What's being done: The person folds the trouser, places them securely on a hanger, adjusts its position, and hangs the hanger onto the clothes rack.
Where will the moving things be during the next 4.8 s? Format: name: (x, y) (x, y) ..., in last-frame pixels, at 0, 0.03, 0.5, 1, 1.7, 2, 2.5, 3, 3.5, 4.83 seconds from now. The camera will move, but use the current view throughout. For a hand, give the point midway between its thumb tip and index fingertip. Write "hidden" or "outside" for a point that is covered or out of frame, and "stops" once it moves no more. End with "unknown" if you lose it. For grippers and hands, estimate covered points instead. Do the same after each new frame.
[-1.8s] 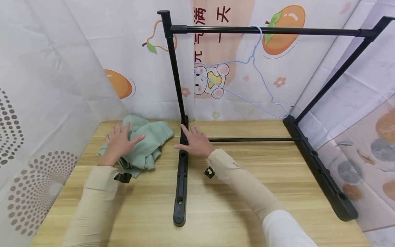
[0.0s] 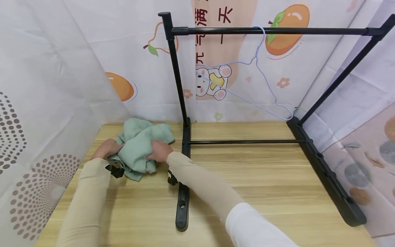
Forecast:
light green trousers: (139, 148) (139, 148) (141, 152) (138, 147) (165, 152) (185, 164) (192, 173) stops
right hand: (146, 153) (147, 153) (152, 151) (150, 143) (178, 154) (198, 168) (209, 183) (216, 185) (230, 157) (220, 167)

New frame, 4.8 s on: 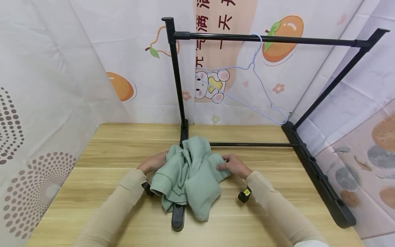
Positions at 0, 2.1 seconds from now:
right hand: (217, 168) (296, 166)

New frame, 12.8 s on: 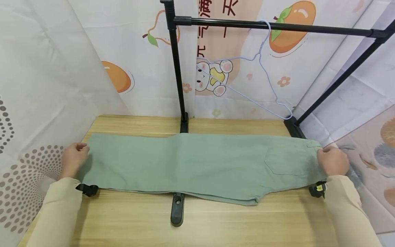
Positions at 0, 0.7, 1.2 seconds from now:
right hand: (326, 153) (336, 168) (333, 171)

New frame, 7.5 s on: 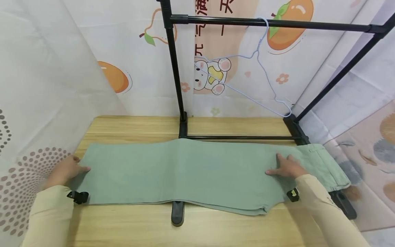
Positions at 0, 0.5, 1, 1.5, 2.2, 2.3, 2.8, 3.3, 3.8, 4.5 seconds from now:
right hand: (272, 164) (271, 163) (268, 168) (252, 194) (258, 210) (256, 211) (258, 210) (267, 215) (266, 218) (256, 189)

